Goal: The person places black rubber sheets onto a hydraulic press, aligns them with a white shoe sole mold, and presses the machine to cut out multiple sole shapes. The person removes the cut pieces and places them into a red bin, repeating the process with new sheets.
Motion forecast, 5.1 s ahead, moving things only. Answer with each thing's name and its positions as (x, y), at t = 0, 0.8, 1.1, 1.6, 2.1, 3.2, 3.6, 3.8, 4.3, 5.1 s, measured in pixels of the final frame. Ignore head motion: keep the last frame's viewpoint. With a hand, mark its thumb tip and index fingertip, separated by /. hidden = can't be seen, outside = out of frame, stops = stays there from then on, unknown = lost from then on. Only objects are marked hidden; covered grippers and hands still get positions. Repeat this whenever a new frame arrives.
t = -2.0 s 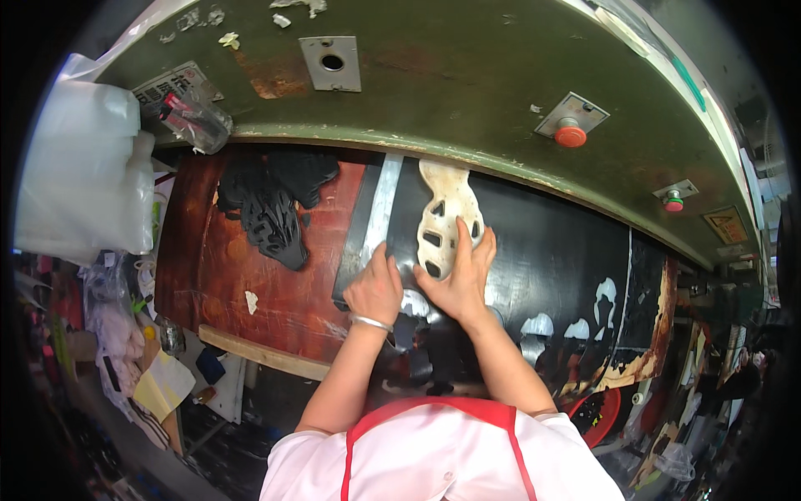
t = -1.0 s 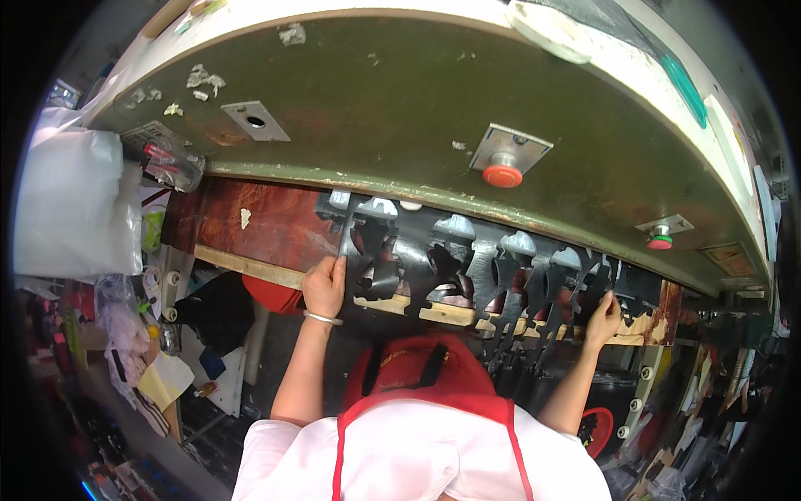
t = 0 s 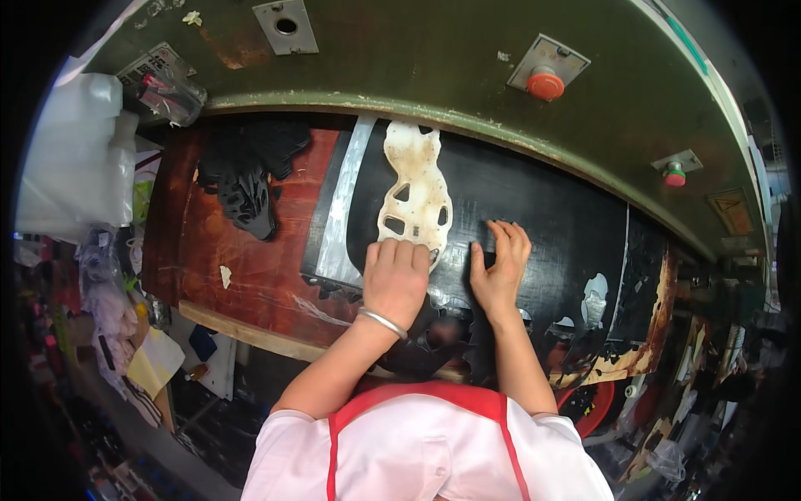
white shoe-shaped cutting die: (414, 194) (434, 208) (496, 226) (470, 183) (470, 183) (473, 203) (543, 250) (554, 258) (518, 208) (510, 176)
large black rubber sheet: (482, 244) (482, 244) (482, 244) (482, 244) (486, 210) (480, 266) (474, 267) (481, 273) (482, 241) (487, 215)
reddish-brown sliding wooden board: (400, 257) (400, 257) (400, 257) (417, 236) (439, 223) (404, 253) (431, 265) (437, 270) (440, 247) (458, 218)
left hand: (425, 261)/(422, 253) (368, 283)/(366, 251) (367, 282)/(364, 249) (359, 216)/(360, 187) (355, 200)/(345, 210) (340, 323)/(336, 327) (321, 350)/(321, 352) (320, 346)/(325, 350) (321, 279)/(321, 291) (334, 195)/(326, 211)
right hand: (478, 246)/(491, 223) (417, 290)/(465, 227) (472, 300)/(516, 247) (535, 199)/(584, 180) (633, 176)/(677, 200) (448, 275)/(494, 224) (528, 320)/(573, 277) (527, 325)/(573, 289) (538, 210)/(596, 188) (608, 247)/(601, 253)

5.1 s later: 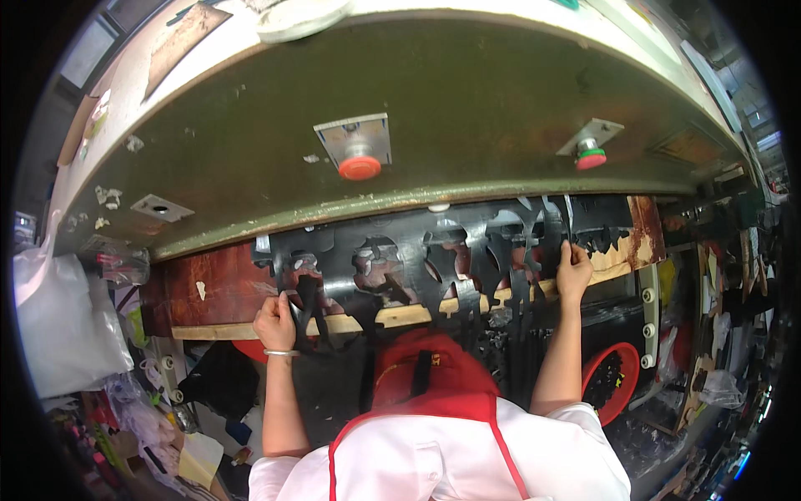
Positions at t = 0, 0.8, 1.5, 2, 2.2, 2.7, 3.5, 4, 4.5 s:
white shoe-shaped cutting die: (439, 207) (451, 263) (561, 316) (506, 247) (493, 211) (493, 211) (513, 266) (541, 336) (586, 344)
large black rubber sheet: (419, 263) (419, 297) (423, 307) (415, 293) (410, 282) (399, 276) (410, 280) (424, 290) (424, 290)
reddish-brown sliding wooden board: (400, 269) (407, 300) (415, 308) (407, 297) (402, 287) (398, 277) (411, 283) (440, 289) (440, 289)
left hand: (280, 294)/(280, 308) (303, 392)/(314, 396) (306, 416)/(317, 419) (297, 373)/(306, 376) (289, 336)/(296, 342) (274, 291)/(277, 303) (276, 364)/(281, 357) (387, 384)/(388, 371) (502, 372)/(489, 378)
right hand: (564, 238)/(562, 246) (438, 333)/(468, 280) (530, 365)/(577, 325) (503, 250)/(547, 220) (573, 168)/(617, 161) (558, 190)/(600, 187) (499, 312)/(546, 275) (522, 377)/(558, 327) (587, 388)/(590, 345)

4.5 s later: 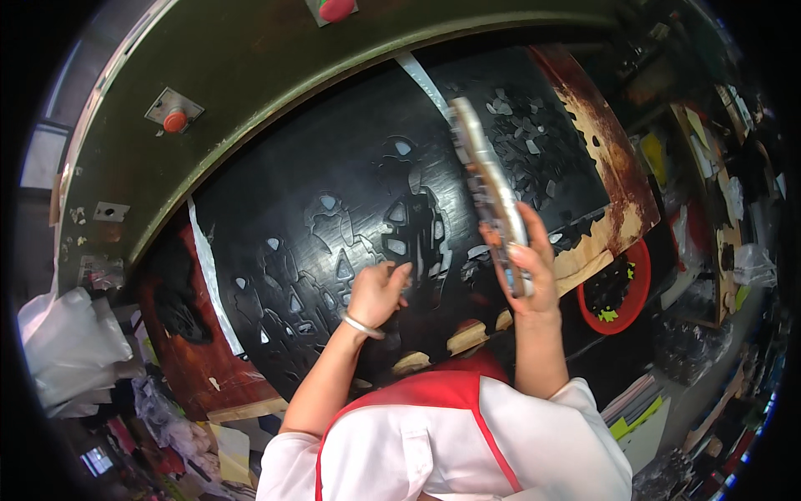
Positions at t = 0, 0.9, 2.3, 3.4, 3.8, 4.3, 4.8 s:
white shoe-shaped cutting die: (492, 194) (545, 212) stops
large black rubber sheet: (350, 225) (350, 225) (350, 225) (351, 226) (366, 226) (360, 226) (373, 176)
black perforated rubber cutout: (344, 257) (344, 257) (344, 257) (349, 277) (241, 191) hidden hidden
left hand: (414, 263)/(408, 277) (414, 287)/(422, 264) (397, 249)/(410, 247) (375, 354)/(386, 346) (170, 148)/(185, 148) (199, 257)/(204, 246) (282, 310)/(289, 297)
right hand: (517, 251)/(517, 203) (574, 240)/(598, 226) (443, 269)/(452, 283) (389, 276)/(405, 321) (381, 317)/(401, 311) (340, 354)/(351, 345) (318, 306)/(321, 305)

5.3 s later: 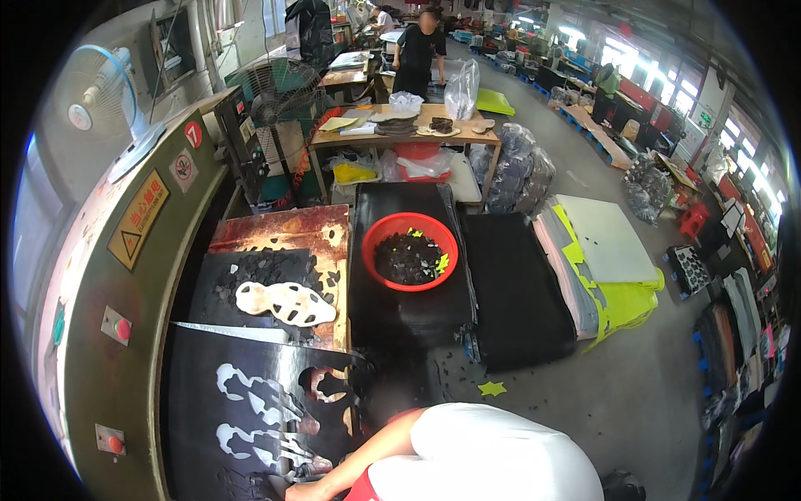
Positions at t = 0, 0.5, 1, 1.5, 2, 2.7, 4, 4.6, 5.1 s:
white shoe-shaped cutting die: (287, 302) (287, 302) (287, 302) (287, 302) (287, 302) (287, 302) (287, 302) (274, 299) (275, 283)
large black rubber sheet: (250, 407) (244, 431) (249, 485) (246, 497) (251, 477) (244, 478) (238, 445) (245, 427) (241, 442)
black perforated rubber cutout: (257, 486) outside hidden hidden hidden hidden hidden hidden hidden
right hand: outside outside outside outside outside outside (313, 301)/(305, 281) (331, 318)/(298, 280) (304, 249)/(286, 264)

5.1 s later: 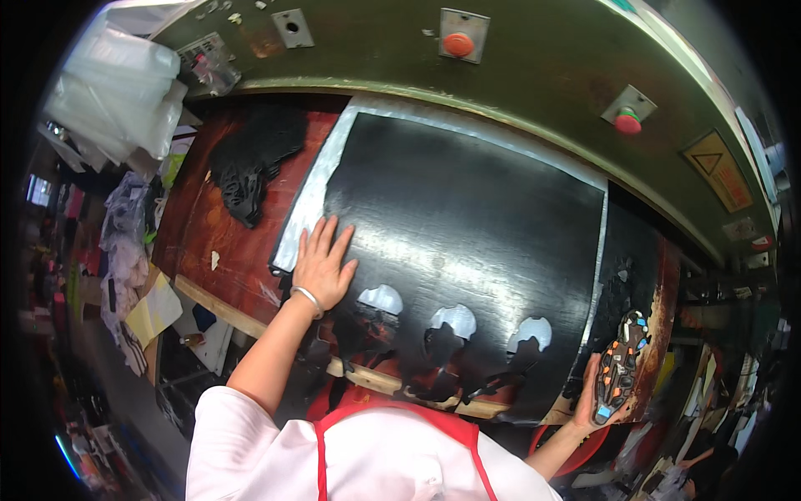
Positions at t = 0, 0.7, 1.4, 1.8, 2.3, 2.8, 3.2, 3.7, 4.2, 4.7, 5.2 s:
white shoe-shaped cutting die: (619, 366) (373, 178) (403, 111) (403, 111) (403, 111) (389, 149) (417, 170) (450, 176) (450, 149) stops
large black rubber sheet: (457, 257) (437, 220) (450, 198) (451, 185) (462, 193) (444, 235) (444, 235) (444, 235) (454, 206) (458, 197) (465, 205)
reddish-brown sliding wooden board: (413, 257) (413, 257) (403, 199) (416, 182) (408, 182) (373, 200) (373, 200) (373, 200) (429, 189) (485, 207) (533, 236)
left hand: (353, 262)/(349, 226) (346, 247)/(339, 211) (321, 209)/(316, 205) (340, 163)/(333, 166) (326, 195)/(321, 205) (352, 202)/(352, 177) (335, 243)/(335, 213) (342, 216)/(343, 188) (321, 180)/(316, 172) (321, 165)/(315, 163) (300, 205)/(297, 208)
right hand: (632, 397)/(626, 359) (370, 246)/(404, 199) (624, 147)/(658, 165) (610, 154)/(653, 173) (596, 277)/(592, 294) (369, 215)/(404, 163) (413, 249)/(464, 204) (423, 233)/(467, 191) (621, 129)/(661, 149) (594, 194)/(633, 205) (577, 276)/(584, 277)

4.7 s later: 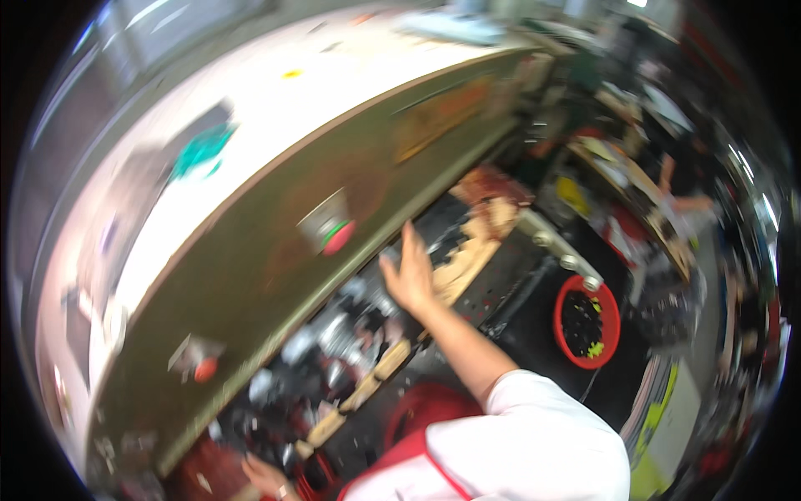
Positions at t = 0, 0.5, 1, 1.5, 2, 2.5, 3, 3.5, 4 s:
white shoe-shaped cutting die: (282, 371) (282, 371) (315, 401) (372, 377) (338, 353) (319, 326) (319, 326) (319, 326) (360, 345)
large black rubber sheet: (325, 357) (335, 361) (365, 388) (365, 388) (365, 388) (341, 376) (325, 369) (322, 355) (358, 400)
reddish-brown sliding wooden board: (344, 344) (390, 328) (358, 421) (358, 421) (345, 413) (336, 387) (298, 404) (264, 436) (327, 462)
left hand: (250, 455)/(244, 455) (277, 486)/(277, 486) (310, 479)/(289, 467) (321, 488)/(300, 475) (294, 468)/(274, 453) (266, 465)/(257, 465) (260, 450)/(256, 450) (289, 444)/(284, 448) (316, 463)/(287, 458)
right hand: (381, 259)/(410, 223) (443, 305)/(448, 296) (350, 446)/(329, 402) (413, 424)/(405, 359) (373, 386)/(352, 343) (335, 232)/(370, 177) (397, 250)/(416, 215) (435, 253)/(445, 244) (409, 389)/(383, 337)

